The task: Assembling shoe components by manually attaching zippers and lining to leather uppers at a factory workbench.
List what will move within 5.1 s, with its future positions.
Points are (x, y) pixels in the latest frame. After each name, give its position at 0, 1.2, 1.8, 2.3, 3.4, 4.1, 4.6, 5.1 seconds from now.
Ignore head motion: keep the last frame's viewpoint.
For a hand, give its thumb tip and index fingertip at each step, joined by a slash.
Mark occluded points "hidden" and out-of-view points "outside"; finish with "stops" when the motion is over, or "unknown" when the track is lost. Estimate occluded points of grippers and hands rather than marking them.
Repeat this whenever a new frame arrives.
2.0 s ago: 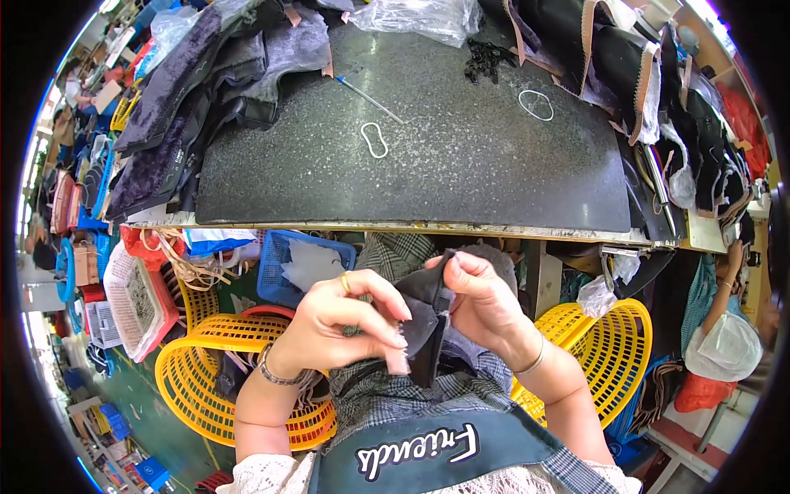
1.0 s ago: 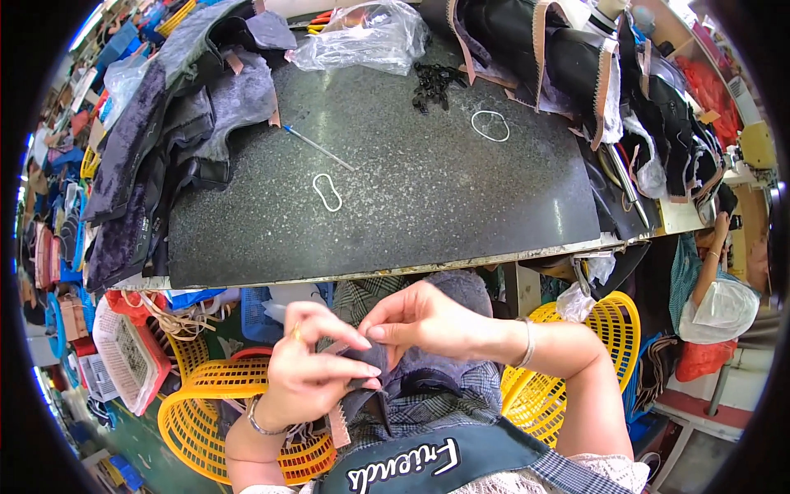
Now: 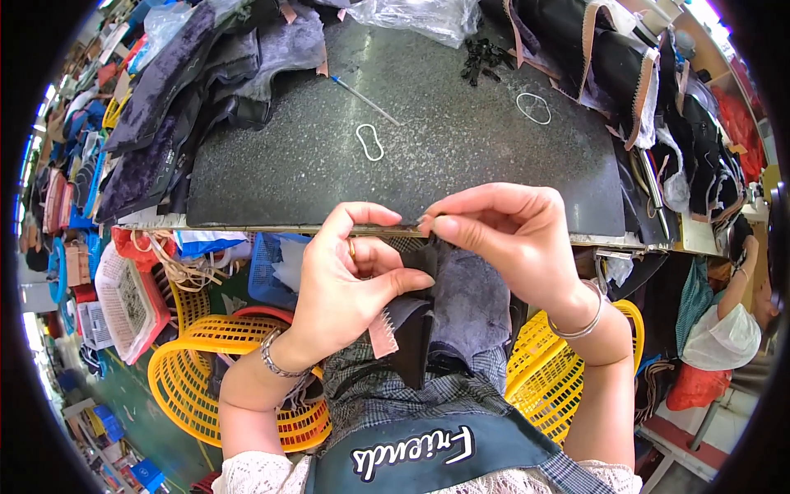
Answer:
black leather boot upper with grey fleece lining: (438, 315) (438, 319) (413, 307) (404, 330) (397, 331) (400, 332) (406, 332) (402, 306)
small black zipper slider: (422, 220) hidden hidden hidden (392, 295) (394, 297) hidden hidden
left hand: (421, 276)/(395, 220) (392, 298)/(399, 283) (398, 312)/(404, 310) (406, 319)/(409, 315) (379, 299)/(383, 285) (382, 299)/(387, 290) (378, 287)/(384, 283) (359, 273)/(363, 269)
right hand: (441, 225)/(432, 212) (513, 328)/(498, 310) (444, 320)/(439, 311) (420, 289)/(414, 287) (409, 306)/(415, 293) (407, 305)/(415, 290) (414, 320)/(389, 297) (403, 382)/(387, 369)

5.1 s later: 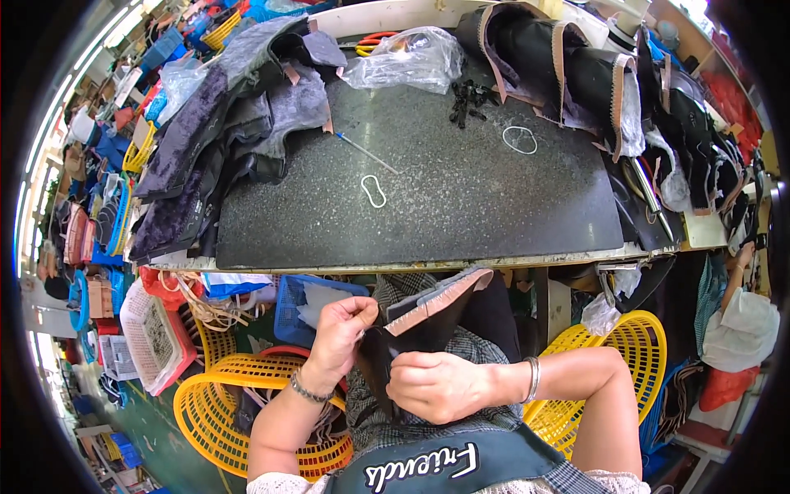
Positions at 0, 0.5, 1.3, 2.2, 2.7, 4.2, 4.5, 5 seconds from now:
black leather boot upper with grey fleece lining: (413, 336) (359, 355) (321, 328) (336, 321) (444, 386) (430, 392) (427, 385) (400, 355)
left hand: (373, 308)/(377, 305) (365, 404)/(361, 378) (374, 315)/(355, 284) (383, 350)/(342, 298) (439, 349)/(435, 359) (417, 352)/(418, 360) (399, 341)/(405, 347) (442, 397)/(424, 328)
right hand: (416, 405)/(400, 392) (418, 452)/(414, 429) (413, 273)/(405, 262) (422, 314)/(386, 279) (505, 435)/(487, 424) (433, 377)/(425, 365) (444, 375)/(444, 378) (490, 422)/(492, 409)

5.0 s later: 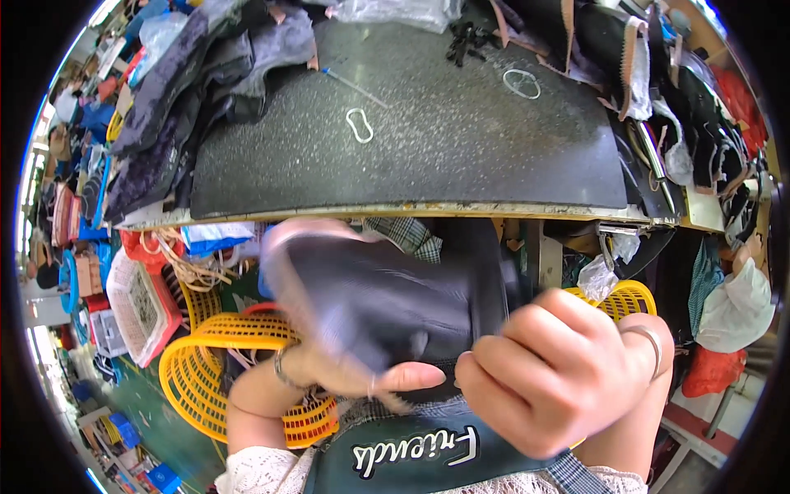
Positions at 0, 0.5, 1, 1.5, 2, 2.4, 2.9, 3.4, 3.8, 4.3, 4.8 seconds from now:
black leather boot upper with grey fleece lining: (389, 303) (362, 292) (341, 280) (340, 279) (390, 299) (421, 320) (421, 321) (270, 155) (344, 130) (346, 132) (359, 133)
left hand: (435, 353)/(416, 272) (447, 304)/(426, 243) (434, 315)/(423, 252) (384, 338)/(385, 272) (435, 298)/(402, 221) (400, 310)/(407, 249) (357, 313)/(386, 259) (363, 321)/(322, 244) (402, 209)/(402, 147) (363, 162)/(351, 169) (416, 166)/(397, 164)
right hand: (489, 385)/(494, 370) (490, 227)/(489, 208) (434, 280)/(445, 209) (483, 255)/(480, 233) (487, 238)/(471, 247) (475, 303)/(469, 290) (465, 280)/(485, 284) (423, 229)/(453, 109) (399, 178)/(388, 171) (414, 177)/(430, 197) (424, 205)/(419, 185)

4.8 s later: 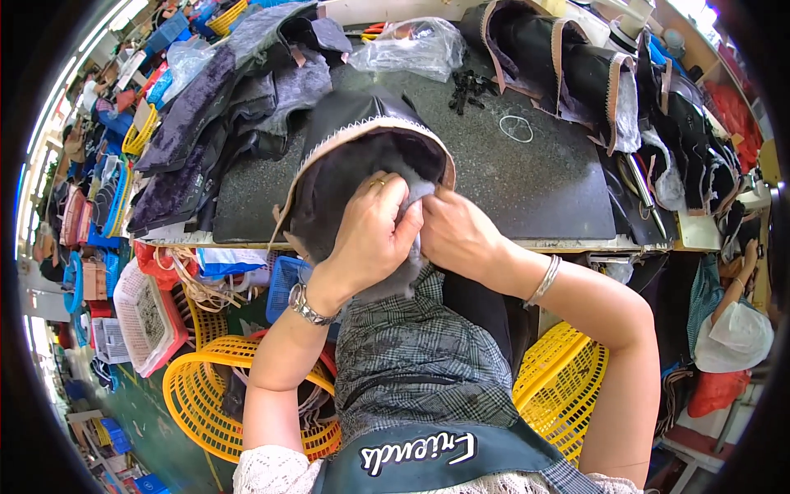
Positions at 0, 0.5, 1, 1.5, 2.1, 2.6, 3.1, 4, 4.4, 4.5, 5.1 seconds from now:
black leather boot upper with grey fleece lining: (368, 173) (372, 194) (366, 207) (366, 217) (447, 206) (418, 215) (381, 212) (406, 413) (425, 339) (421, 331) (421, 289)
left hand: (417, 203)/(401, 201) (424, 224)/(405, 230) (422, 246)/(406, 251) (422, 274)/(413, 273) (324, 229)/(321, 215) (320, 191)/(321, 227) (307, 210)/(323, 233) (375, 427)/(356, 383) (352, 312)/(339, 249) (374, 344)/(389, 307) (418, 342)/(390, 249)
right hand: (426, 238)/(421, 220) (405, 228)/(382, 199) (391, 246)/(371, 219) (383, 268)/(360, 237) (398, 278)/(383, 233) (413, 265)/(403, 221) (386, 261)/(385, 211) (437, 382)/(421, 357) (429, 321)/(446, 300) (440, 302)/(460, 294) (447, 332)/(433, 304)

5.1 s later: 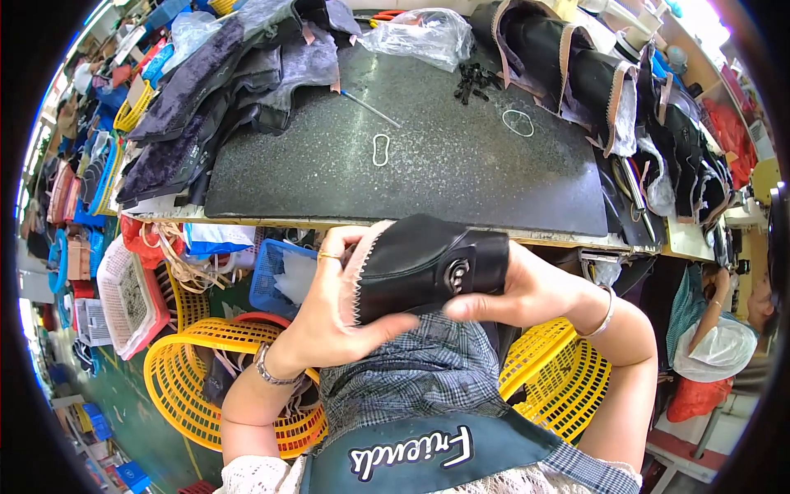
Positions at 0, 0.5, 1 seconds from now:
black leather boot upper with grey fleece lining: (422, 269) (409, 273) (411, 281)
left hand: (417, 324)/(392, 228) (394, 290)/(393, 279) (360, 265)/(367, 239)
right hand: (449, 312)/(434, 285) (460, 236)/(449, 226) (476, 180)/(462, 227)

